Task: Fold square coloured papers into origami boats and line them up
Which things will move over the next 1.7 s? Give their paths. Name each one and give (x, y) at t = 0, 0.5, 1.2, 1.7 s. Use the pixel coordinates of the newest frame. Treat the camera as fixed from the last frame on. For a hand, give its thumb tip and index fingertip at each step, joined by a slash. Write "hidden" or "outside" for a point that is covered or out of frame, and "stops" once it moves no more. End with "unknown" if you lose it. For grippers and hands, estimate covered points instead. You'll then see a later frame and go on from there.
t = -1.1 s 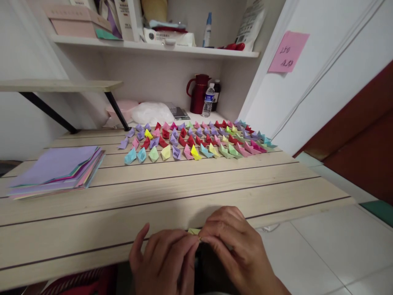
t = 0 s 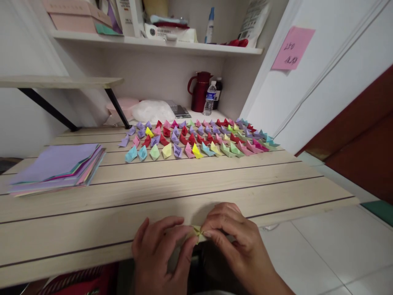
left hand: (188, 238)/(188, 229) (177, 231)/(180, 230) (183, 240)/(190, 237) (183, 239)/(189, 236)
right hand: (207, 228)/(205, 238) (210, 224)/(209, 236) (204, 229)/(203, 235) (203, 230)/(204, 229)

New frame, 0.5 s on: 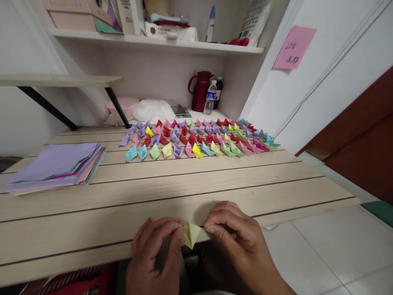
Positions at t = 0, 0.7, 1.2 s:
left hand: (177, 231)/(180, 229) (183, 240)/(191, 236) (183, 239)/(189, 236)
right hand: (210, 224)/(209, 235) (204, 229)/(204, 235) (203, 229)/(204, 229)

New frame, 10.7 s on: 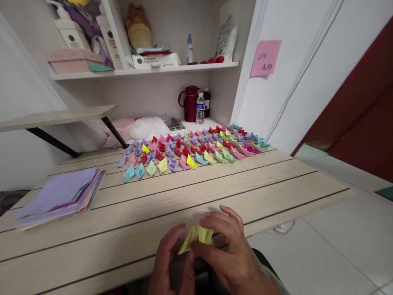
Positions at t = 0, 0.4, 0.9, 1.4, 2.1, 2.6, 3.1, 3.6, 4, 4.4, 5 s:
pale yellow origami paper: (196, 238) (200, 237) (200, 237) (201, 238) (199, 241) (198, 236) (196, 239) (196, 239) (201, 245) (203, 239) (198, 239)
left hand: (186, 250)/(181, 233) (178, 253)/(187, 241) (182, 253)/(186, 242) (186, 255)/(195, 249) (178, 259)/(191, 250) (179, 257)/(193, 250) (183, 253)/(190, 250) (184, 259)/(188, 243) (188, 258)/(194, 253) (185, 260)/(196, 246) (191, 256)/(196, 248)
right hand: (206, 242)/(196, 250) (209, 238)/(195, 247) (214, 240)/(195, 250) (216, 241)/(197, 254) (211, 241)/(205, 246) (214, 233)/(202, 238) (208, 238)/(203, 245) (210, 237)/(199, 244) (214, 248)/(209, 246) (212, 236)/(208, 236) (208, 232)/(199, 238)

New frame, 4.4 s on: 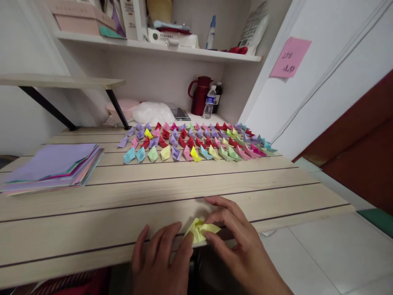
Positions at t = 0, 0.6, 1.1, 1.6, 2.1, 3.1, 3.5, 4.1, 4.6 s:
pale yellow origami paper: (201, 230) (196, 230) (194, 227) (194, 227) (198, 222) (194, 220) (195, 228) (196, 231) (197, 226)
left hand: (179, 248)/(192, 236) (187, 245)/(191, 238) (178, 242)/(188, 231) (183, 241)/(191, 227) (183, 234)/(188, 226) (186, 233)/(190, 227) (186, 240)/(191, 233) (183, 236)/(189, 227) (186, 231)/(188, 228)
right hand: (211, 228)/(208, 228) (207, 224)/(197, 229) (203, 223)/(198, 232) (202, 224)/(197, 231) (209, 223)/(203, 206) (208, 221)/(202, 219) (209, 226)/(204, 236) (216, 230)/(200, 241) (216, 229)/(198, 236)

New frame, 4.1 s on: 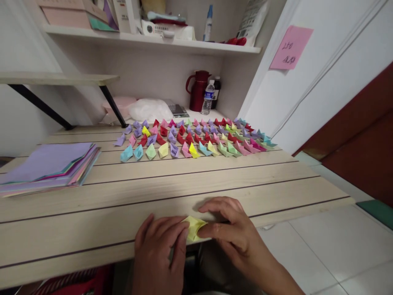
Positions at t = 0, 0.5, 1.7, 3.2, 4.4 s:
pale yellow origami paper: (195, 228) (196, 222) (191, 221) (194, 230) (187, 223)
left hand: (181, 233)/(188, 224) (184, 228)/(187, 225) (183, 232)/(188, 223) (186, 228)/(185, 214) (178, 252)/(200, 230)
right hand: (215, 226)/(199, 237) (215, 225)/(197, 233) (203, 219)/(204, 227) (194, 228)/(200, 232) (199, 212)/(200, 221)

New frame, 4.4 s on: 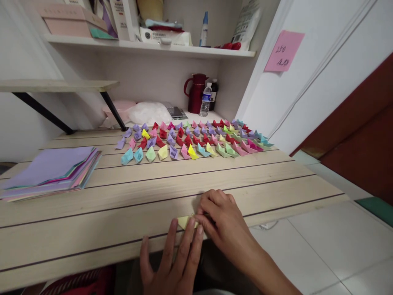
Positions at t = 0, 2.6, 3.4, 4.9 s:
pale yellow origami paper: (187, 223) (188, 220) (194, 240) (203, 243)
left hand: (179, 251)/(200, 229) (173, 242)/(181, 219) (185, 249)/(183, 235) unknown
right hand: (199, 212)/(200, 220) (213, 237)/(194, 214) (222, 251)/(208, 251) (216, 249)/(221, 219)

